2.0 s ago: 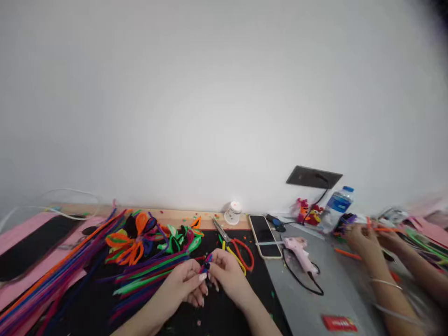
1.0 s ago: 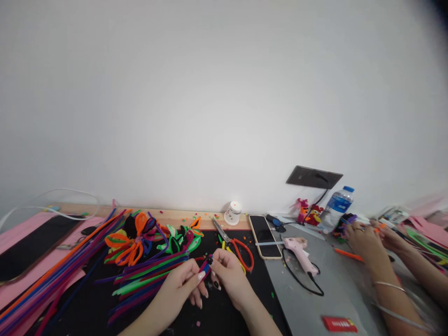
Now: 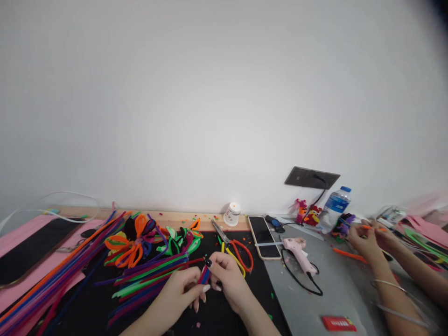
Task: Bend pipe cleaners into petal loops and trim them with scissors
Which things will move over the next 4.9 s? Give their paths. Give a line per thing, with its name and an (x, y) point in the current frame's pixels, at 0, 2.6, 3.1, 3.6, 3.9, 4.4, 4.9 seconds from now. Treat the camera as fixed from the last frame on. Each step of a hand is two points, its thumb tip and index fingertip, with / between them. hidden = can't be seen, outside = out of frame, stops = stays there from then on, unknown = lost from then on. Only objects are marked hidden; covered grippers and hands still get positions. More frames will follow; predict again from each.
blue and purple pipe cleaner petal: (205, 273) (206, 269) (217, 245) (209, 242) stops
right hand: (208, 261)/(211, 271) (214, 258)/(219, 271) (227, 251)/(223, 259) (223, 252)/(219, 256) (221, 255)/(217, 261) (219, 257)/(215, 263) (218, 259)/(214, 264)

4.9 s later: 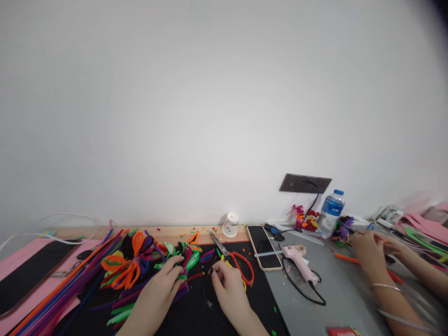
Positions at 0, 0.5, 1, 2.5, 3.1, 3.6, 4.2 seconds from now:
red pipe cleaner: (191, 278) (191, 278) (186, 279) (189, 300) (183, 307) (190, 315) (174, 304)
left hand: (179, 276)/(186, 279) (172, 272)/(187, 264) (168, 272)/(185, 258) (177, 272)/(183, 274) (170, 269)/(181, 256) (173, 271)/(184, 260) (176, 273)/(187, 258)
right hand: (217, 273)/(213, 279) (212, 282)/(203, 273) (213, 275)/(206, 280) (221, 262)/(218, 279) (207, 290)/(197, 276) (204, 297)/(190, 291) (204, 299)/(197, 298)

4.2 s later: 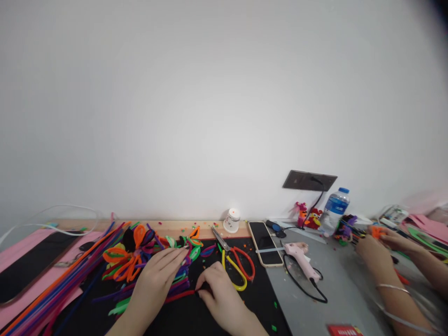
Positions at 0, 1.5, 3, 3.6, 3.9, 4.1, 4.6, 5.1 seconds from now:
red pipe cleaner: (175, 297) (196, 269) (196, 299) (196, 300) (195, 301) (195, 301) (198, 299) hidden
left hand: (177, 266)/(188, 252) (160, 245)/(165, 248) (201, 301)/(192, 303) (202, 303)/(189, 304) (198, 305)/(189, 304) (199, 305)/(189, 304) (194, 308)/(188, 311) (194, 307)/(194, 314)
right hand: (205, 293)/(198, 291) (221, 260)/(222, 261) (207, 269)/(211, 279) (211, 274)/(209, 282) (213, 272)/(212, 281) (211, 270)/(215, 280) (212, 277)/(211, 280) (200, 290)/(198, 295)

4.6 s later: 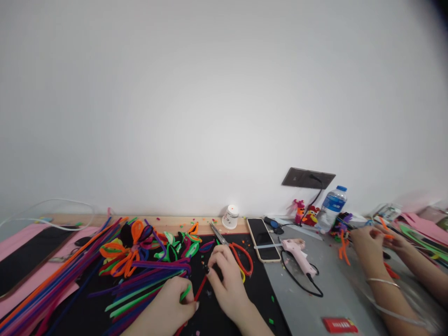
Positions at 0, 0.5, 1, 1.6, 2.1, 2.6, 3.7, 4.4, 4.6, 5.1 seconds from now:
red pipe cleaner: (197, 294) hidden hidden hidden hidden hidden hidden hidden hidden (198, 283)
green pipe cleaner: (185, 294) (187, 296) (190, 292) (192, 290) (195, 291) (198, 285) (199, 285) (201, 278) (197, 284) (229, 302)
left hand: (193, 303)/(187, 305) (193, 301)/(193, 308) (191, 298)/(190, 304) (193, 290)/(198, 294) (195, 290)/(201, 297) (196, 287)/(202, 290) (196, 289)/(200, 295) (198, 286)/(202, 296) (197, 288)/(199, 296) (206, 283)/(191, 294)
right hand: (211, 272)/(210, 275) (199, 285)/(197, 290) (202, 280)/(200, 286) (200, 280)/(203, 288) (203, 281)/(206, 290) (206, 274)/(209, 289) (207, 275)/(212, 286) (199, 278)/(201, 279) (201, 277)/(205, 281) (234, 243)/(230, 251)

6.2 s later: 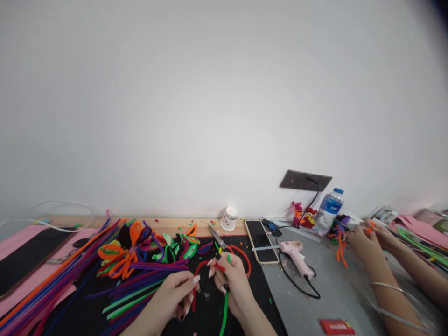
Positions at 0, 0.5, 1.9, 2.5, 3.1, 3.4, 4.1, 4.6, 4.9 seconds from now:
red pipe cleaner: (197, 270) (197, 265) (200, 274) (200, 275) (201, 275) (200, 281) (197, 285) (198, 276) (194, 270)
green pipe cleaner: (226, 302) (223, 307) (224, 311) (224, 311) (224, 304) stops
left hand: (202, 273)/(197, 291) (200, 268)/(195, 284) (201, 285)/(207, 291) (205, 285)/(211, 290) (203, 282)/(206, 291) (203, 289)/(205, 298) (202, 284)/(208, 281) (203, 279)/(205, 287) (197, 273)/(201, 272)
right hand: (219, 253)/(212, 265) (200, 274)/(205, 275) (199, 278)/(210, 279) (200, 279)/(209, 279) (204, 270)/(209, 270) (206, 268)/(200, 269) (202, 271)/(201, 274) (197, 275)/(199, 277) (207, 262)/(206, 267)

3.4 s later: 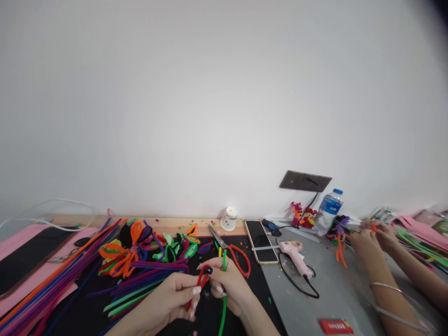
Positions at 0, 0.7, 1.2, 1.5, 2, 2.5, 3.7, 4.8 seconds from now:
red pipe cleaner: (201, 280) (198, 284) (198, 275) (195, 269) (196, 271) (197, 274) hidden hidden
green pipe cleaner: (225, 303) (224, 305) (223, 310) (223, 306) (226, 308) (225, 311) (202, 283) (197, 276)
left hand: (203, 288)/(205, 297) (203, 283)/(209, 280) (203, 278)/(206, 286) (197, 273)/(201, 271) (191, 261)/(198, 268) (199, 276)/(207, 268) (196, 274)/(204, 266) (193, 270)/(196, 283)
right hand: (206, 268)/(200, 268) (202, 270)/(201, 273) (198, 274)/(199, 276) (207, 262)/(207, 267) (204, 270)/(201, 291) (201, 279)/(196, 299) (198, 281)/(199, 300) (207, 267)/(209, 271)

